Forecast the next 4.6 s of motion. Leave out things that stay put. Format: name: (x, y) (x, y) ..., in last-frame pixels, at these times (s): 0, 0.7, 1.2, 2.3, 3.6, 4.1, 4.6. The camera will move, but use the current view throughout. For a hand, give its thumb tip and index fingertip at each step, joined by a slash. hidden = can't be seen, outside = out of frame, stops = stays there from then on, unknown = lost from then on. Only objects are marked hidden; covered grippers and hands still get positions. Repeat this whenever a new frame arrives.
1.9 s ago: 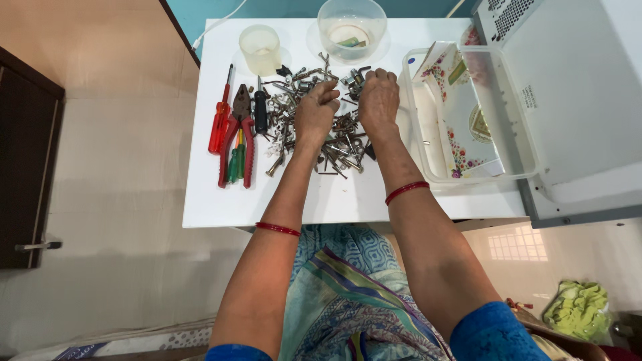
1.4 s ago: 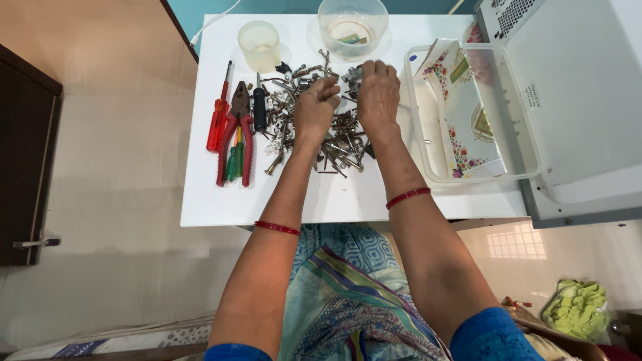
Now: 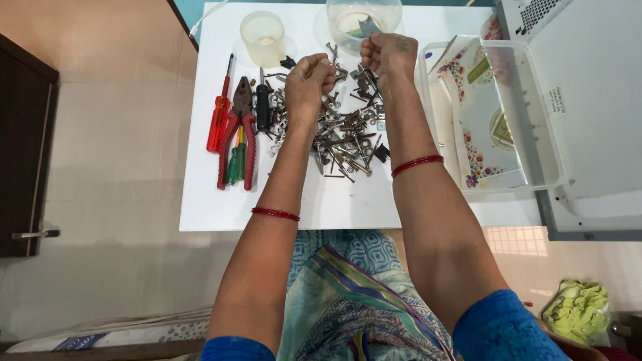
small flat metal bracket: (369, 27) (356, 34) stops
left hand: (325, 63)/(327, 59) (323, 120)/(325, 110) (322, 148)/(325, 141) (321, 149)/(324, 141) (264, 77)/(242, 47) (276, 122)/(259, 75) (299, 148)/(302, 113)
right hand: (377, 34)/(369, 36) (351, 135)/(345, 130) (352, 177)/(345, 172) (363, 120)/(359, 117) (286, 40)/(275, 13) (340, 109)/(306, 104) (331, 164)/(323, 154)

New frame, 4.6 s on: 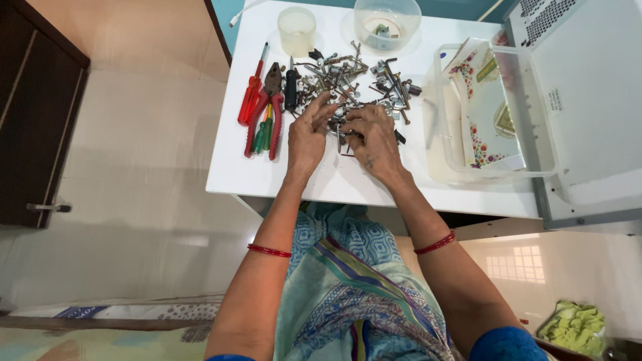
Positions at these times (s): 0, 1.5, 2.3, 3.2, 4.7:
left hand: (322, 125)/(328, 93) (316, 125)/(323, 90) (326, 117)/(325, 114) (333, 103)/(345, 94) (347, 105)/(348, 96)
right hand: (350, 141)/(344, 131) (365, 125)/(367, 122) (363, 120)/(360, 115) (374, 101)/(370, 98) (382, 102)/(378, 104)

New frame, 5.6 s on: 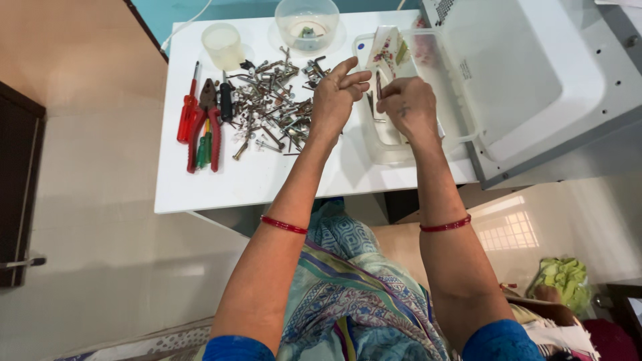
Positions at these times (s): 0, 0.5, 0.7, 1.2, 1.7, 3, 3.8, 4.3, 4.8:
short dark hex key: (379, 84) (371, 101) (370, 99) (368, 94) stops
left hand: (356, 95)/(355, 58) (347, 96)/(339, 66) (329, 94)/(321, 63) (291, 100)/(283, 74) (278, 112)/(270, 87) (264, 123)/(256, 103) (262, 112)/(256, 100) stops
right hand: (381, 105)/(383, 97) (379, 114)/(385, 111) (372, 94)/(374, 87) (322, 111)/(313, 111) (321, 115)/(314, 115) (307, 105)/(307, 105) (295, 115)/(295, 109) stops

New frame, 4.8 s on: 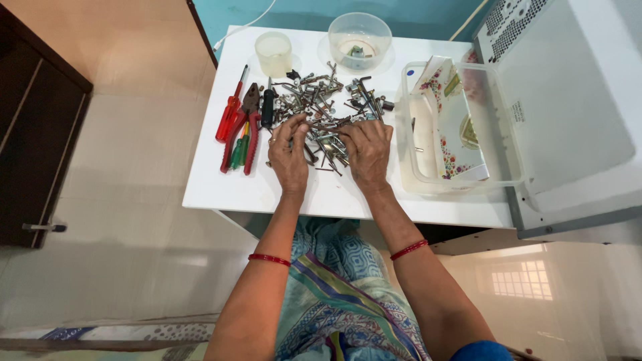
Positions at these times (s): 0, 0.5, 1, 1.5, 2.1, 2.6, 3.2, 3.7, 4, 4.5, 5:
long rusty hex key: (325, 129) (325, 129) (325, 128) (324, 127) (348, 103) (442, 99) (428, 121) (425, 123) hidden hidden hidden
left hand: (305, 125)/(305, 116) (305, 124)/(304, 116) (305, 123)/(306, 116) (303, 124)/(304, 115) (332, 80)/(335, 68) (439, 77)/(438, 74) (433, 104)/(428, 102) (423, 87)/(420, 88) (367, 85)/(376, 87) (321, 125)/(323, 124) (321, 135)/(324, 130)
right hand: (340, 133)/(342, 129) (339, 135)/(342, 131) (339, 135)/(342, 130) (338, 135)/(340, 128) (356, 124)/(359, 109) (442, 123)/(448, 106) (430, 139)/(435, 131) (437, 122)/(435, 111) (393, 124)/(381, 111) (361, 153)/(350, 133) (365, 131)/(369, 113)

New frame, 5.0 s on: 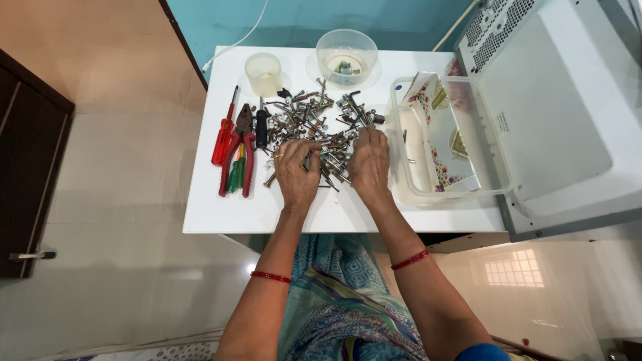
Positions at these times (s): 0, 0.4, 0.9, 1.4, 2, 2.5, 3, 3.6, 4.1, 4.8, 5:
silver screwdriver shaft with brass end: (358, 112) (358, 112) (358, 112) hidden hidden hidden (347, 115) (344, 115) (346, 117) (413, 97) (464, 97)
left hand: (316, 155)/(318, 150) (316, 155)/(318, 152) (315, 156)/(318, 151) (314, 156)/(315, 151) (315, 148)/(318, 143) (315, 148)/(318, 144) (318, 142)/(322, 138) (316, 120)/(316, 113) (317, 108)/(323, 103) (400, 95)/(407, 87) (447, 90)/(455, 90)
right hand: (359, 147)/(362, 130) (363, 153)/(365, 136) (366, 147)/(362, 136) (365, 129)/(358, 115) (348, 112)/(351, 103) (349, 103)/(349, 102) (356, 99)/(356, 78) (368, 113)/(365, 106) (376, 127)/(369, 122) (411, 135)/(409, 125) (465, 133)/(463, 123)

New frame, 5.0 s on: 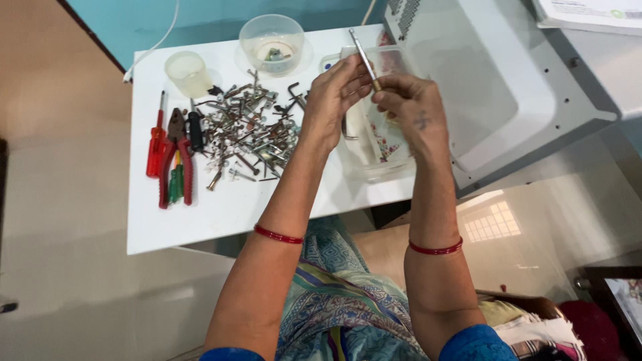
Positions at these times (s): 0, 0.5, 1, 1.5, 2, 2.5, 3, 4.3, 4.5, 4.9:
silver screwdriver shaft with brass end: (365, 62) (411, 94) (387, 96) (403, 97) (395, 107) (387, 117) (379, 126) stops
floral cardboard divider: (386, 135) (386, 135) (379, 126) (377, 131) (382, 138) (383, 134) (368, 118) (347, 107) stops
left hand: (351, 58)/(364, 57) (405, 65)/(408, 77) (382, 85)/(375, 97) (382, 85)/(370, 81) (402, 81)/(388, 70) (389, 66)/(388, 72) (373, 68)/(367, 78) (277, 82)/(304, 81) (251, 100)/(280, 94) (230, 115)/(262, 105)
right hand: (378, 98)/(375, 89) (414, 112)/(412, 111) (396, 120)/(397, 123) (407, 114)/(404, 118) (407, 110)/(414, 104) (407, 89)/(398, 82) (401, 89)/(390, 86) (356, 91)/(322, 85) (326, 104)/(297, 96) (311, 110)/(282, 106)

